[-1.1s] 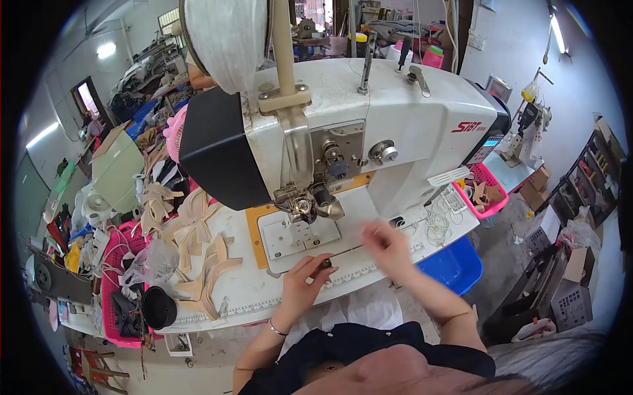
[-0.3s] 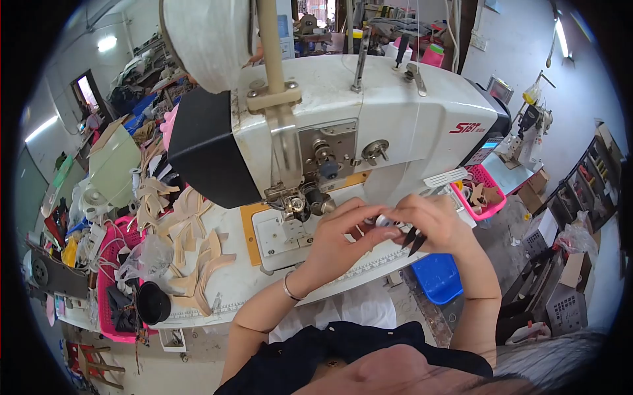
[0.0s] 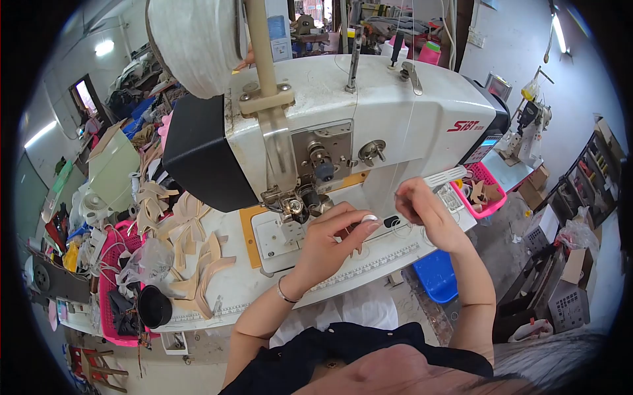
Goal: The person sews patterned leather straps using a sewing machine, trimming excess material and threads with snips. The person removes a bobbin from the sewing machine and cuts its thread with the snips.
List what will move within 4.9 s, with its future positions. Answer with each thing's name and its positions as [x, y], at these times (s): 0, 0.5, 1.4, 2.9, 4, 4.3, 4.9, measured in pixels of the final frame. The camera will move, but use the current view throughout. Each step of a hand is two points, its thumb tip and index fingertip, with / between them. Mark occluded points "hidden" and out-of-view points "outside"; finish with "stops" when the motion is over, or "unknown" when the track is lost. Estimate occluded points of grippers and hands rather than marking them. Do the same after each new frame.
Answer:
black thread snips: [407, 230] [399, 212] [324, 258] [314, 249] [330, 214] [318, 203] [324, 201]
bobbin with white thread: [369, 218] [361, 235] [301, 264] [286, 266] hidden hidden hidden
small dark metal bobbin case: hidden hidden [295, 256] [288, 267] hidden hidden hidden
left hand: [372, 230]/[375, 219] [362, 246]/[364, 227] [289, 263]/[294, 251] [282, 266]/[279, 258] [290, 272]/[287, 250] [287, 284]/[288, 267] [273, 292]/[271, 280]
right hand: [409, 201]/[400, 194] [376, 226]/[371, 214] [305, 262]/[304, 262] [297, 258]/[300, 260] [306, 227]/[309, 227] [298, 202]/[304, 204] [309, 206]/[307, 202]

